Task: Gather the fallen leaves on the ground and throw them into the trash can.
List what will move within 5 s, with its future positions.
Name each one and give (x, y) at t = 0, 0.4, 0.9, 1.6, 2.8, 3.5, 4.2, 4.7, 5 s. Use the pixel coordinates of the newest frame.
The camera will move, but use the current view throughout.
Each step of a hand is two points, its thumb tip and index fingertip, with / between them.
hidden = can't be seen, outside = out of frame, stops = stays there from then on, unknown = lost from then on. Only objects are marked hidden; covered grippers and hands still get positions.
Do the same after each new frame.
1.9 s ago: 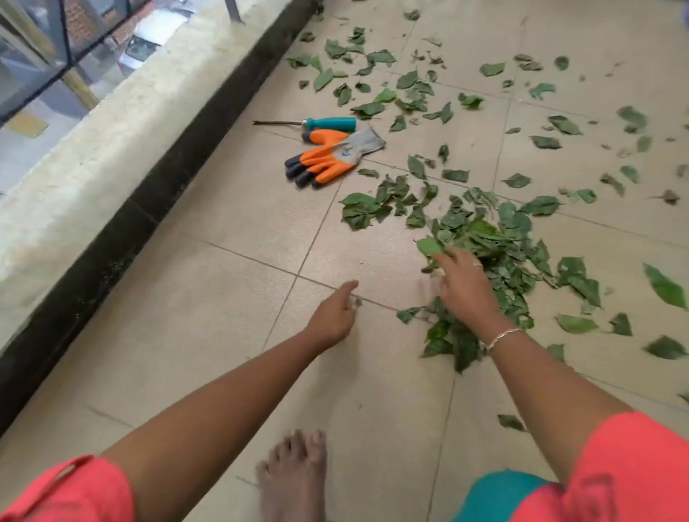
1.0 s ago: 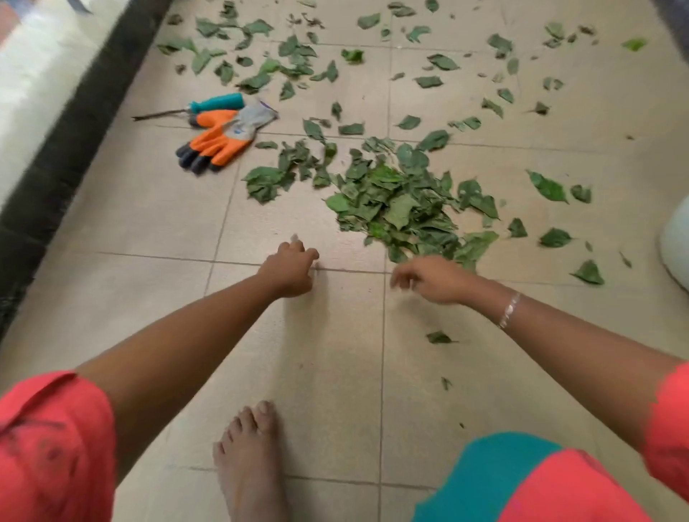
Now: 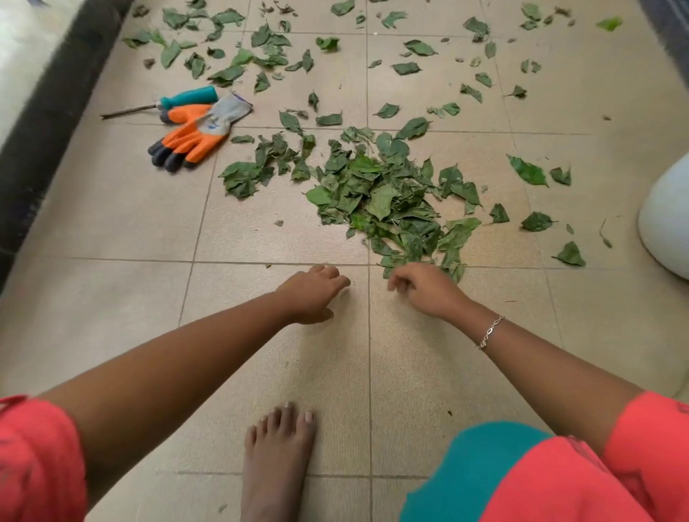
pile of green leaves: (382, 199) (370, 180) (375, 168) (389, 162) (386, 170) (379, 116) (389, 129) (390, 134) (387, 122)
left hand: (334, 309)/(351, 275) (360, 259)/(370, 231) (361, 251)/(377, 225) (376, 192)/(385, 185) (429, 169)/(431, 156) (374, 138)/(381, 130) (378, 186)/(381, 164) (307, 133)/(280, 123) (277, 130)/(254, 147)
right hand: (413, 288)/(389, 286) (430, 193)/(406, 182) (504, 185)/(471, 172) (527, 246)/(528, 219) (494, 223)/(480, 195) (437, 134)/(415, 120) (390, 265)/(386, 299) (371, 262)/(377, 274) (343, 166)/(320, 160)

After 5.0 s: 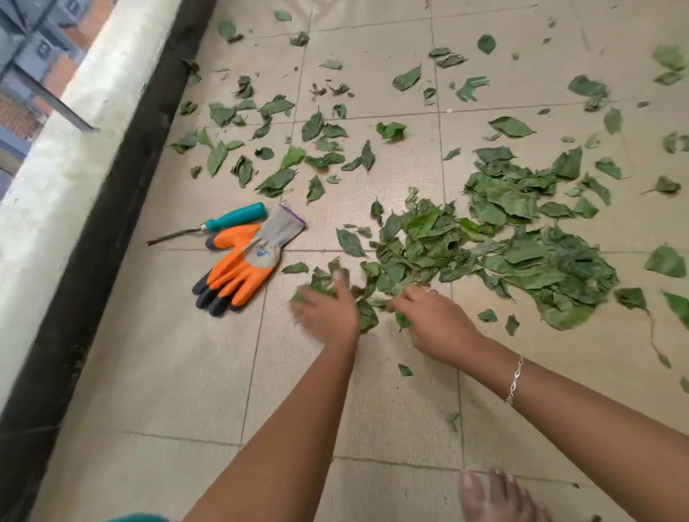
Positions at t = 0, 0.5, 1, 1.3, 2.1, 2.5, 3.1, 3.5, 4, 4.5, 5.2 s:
pile of green leaves: (474, 242) (494, 225) (528, 214) (528, 214) (528, 214) (528, 214) (528, 214) (518, 222) (534, 121) (534, 125) (540, 125)
left hand: (336, 271)/(307, 281) (322, 265)/(301, 257) (306, 259)/(298, 259) (309, 262)/(299, 260) (384, 279)/(376, 250) (386, 259)/(384, 236) (390, 236)/(384, 243) (443, 259)/(440, 265) (463, 184)/(476, 156) (460, 194)/(464, 183) (511, 227)/(529, 205)
right hand: (421, 320)/(389, 305) (403, 274)/(383, 244) (392, 383)/(367, 378) (347, 410)/(318, 396) (453, 308)/(430, 301) (483, 313)/(455, 320) (434, 238)/(409, 220) (518, 324)/(492, 323) (559, 177)/(520, 166) (543, 189)/(514, 164) (588, 314)/(662, 307)

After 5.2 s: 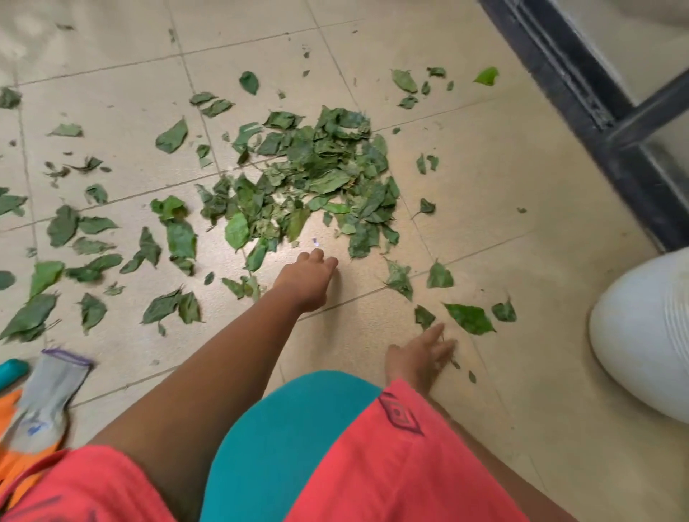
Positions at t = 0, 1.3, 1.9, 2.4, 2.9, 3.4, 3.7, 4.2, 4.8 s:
pile of green leaves: (312, 183) (312, 180) (296, 185) (296, 165) (294, 121) (315, 111) (317, 94) (300, 74) (269, 86)
left hand: (320, 288)/(331, 257) (245, 254)/(241, 232) (226, 263)/(216, 240) (251, 253)/(235, 189) (244, 240)/(242, 184) (275, 207)/(258, 167) (283, 136)/(277, 115) (176, 153)/(175, 143) (109, 185)/(105, 185)
right hand: (399, 348)/(446, 322) (293, 319)/(269, 312) (301, 294)/(290, 300) (286, 256)/(264, 258) (333, 81)/(307, 65) (389, 265)/(382, 273) (373, 131)/(357, 117) (282, 153)/(258, 131) (244, 138)/(233, 114)

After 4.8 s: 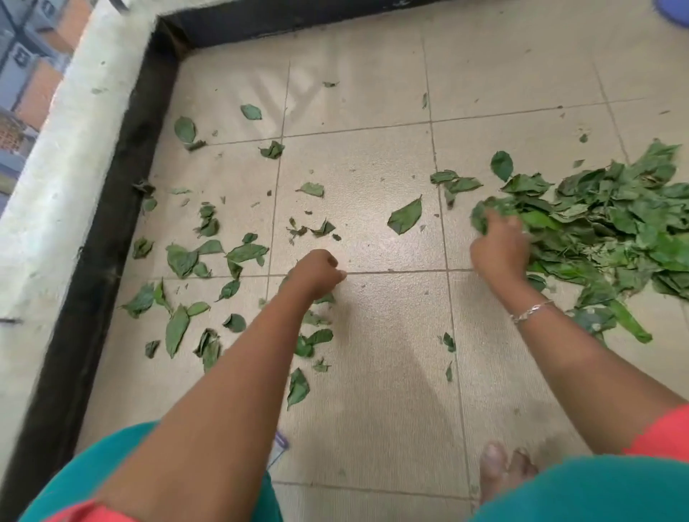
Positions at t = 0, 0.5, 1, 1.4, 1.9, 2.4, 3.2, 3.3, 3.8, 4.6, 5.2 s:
pile of green leaves: (598, 231) (621, 219) stops
left hand: (346, 271)/(336, 263) (347, 320)/(305, 346) (281, 320)/(272, 316) (289, 335)/(255, 323) (359, 318)/(319, 263) (363, 275)/(374, 217) (362, 273)/(374, 215) (362, 274)/(374, 216) (357, 246)/(311, 206) (250, 293)/(222, 285) (177, 289)/(132, 296)
right hand: (493, 245)/(484, 211) (441, 313)/(424, 301) (348, 294)/(325, 266) (300, 308)/(277, 286) (362, 272)/(358, 241) (438, 175)/(440, 144) (445, 271)/(456, 224) (412, 373)/(400, 324) (415, 200)/(418, 161) (291, 252)/(281, 241) (268, 279)/(253, 268)

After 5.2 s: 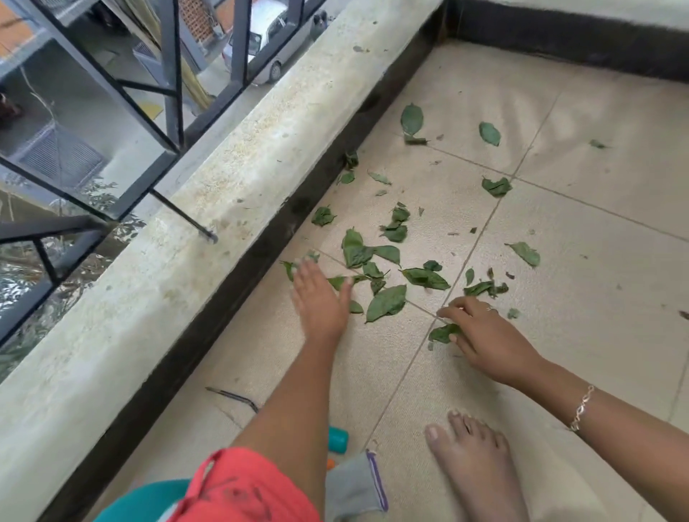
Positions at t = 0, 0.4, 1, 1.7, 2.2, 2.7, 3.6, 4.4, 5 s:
pile of green leaves: outside outside outside outside outside (618, 343) (518, 190) (518, 190) (562, 230)
left hand: (345, 278)/(303, 259) (382, 276)/(347, 256) (472, 290)/(458, 267) (488, 275)/(472, 251) (458, 332)/(419, 301) (406, 297)/(380, 232) (398, 286)/(377, 241) (352, 242)/(339, 227) (463, 193)/(448, 174)
right hand: (448, 329)/(434, 305) (467, 326)/(453, 309) (568, 365)/(544, 328) (545, 387)/(504, 341) (686, 415)/(667, 350) (504, 274)/(500, 237) (346, 224)/(330, 222) (358, 188)/(341, 182) (569, 224)/(551, 215)

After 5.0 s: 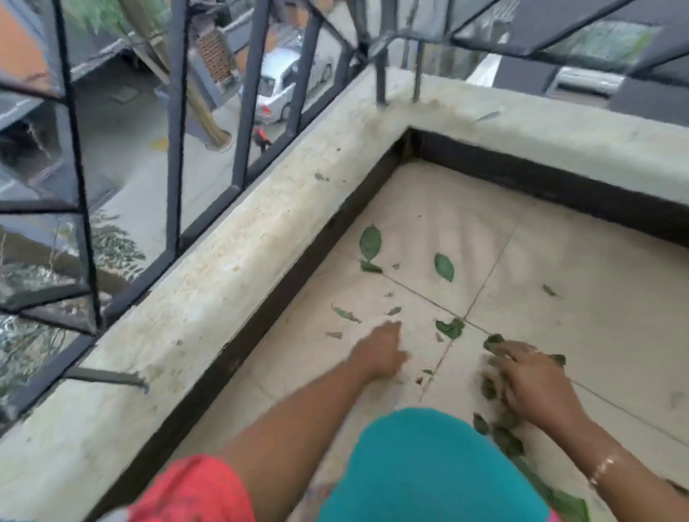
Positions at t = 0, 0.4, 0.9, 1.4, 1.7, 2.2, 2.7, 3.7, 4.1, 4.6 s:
pile of green leaves: (506, 404) (501, 425) (501, 425) (498, 382) (505, 372) (505, 395) (533, 419) (625, 471) outside outside
left hand: (407, 348)/(397, 317) (338, 343)/(330, 321) (370, 314)/(354, 272) (387, 346)/(380, 295) (401, 317)/(390, 267) (395, 349)/(392, 308) (395, 336)/(400, 340) (425, 326)/(428, 321) (425, 311)/(427, 308) (453, 323)/(460, 323)
right hand: (513, 397)/(497, 380) (384, 306)/(370, 299) (401, 274)/(375, 262) (492, 333)/(460, 319) (472, 282)/(447, 257) (427, 343)/(410, 315) (495, 326)/(491, 295) (618, 446)/(631, 439) (394, 394)/(384, 367) (651, 422)/outside

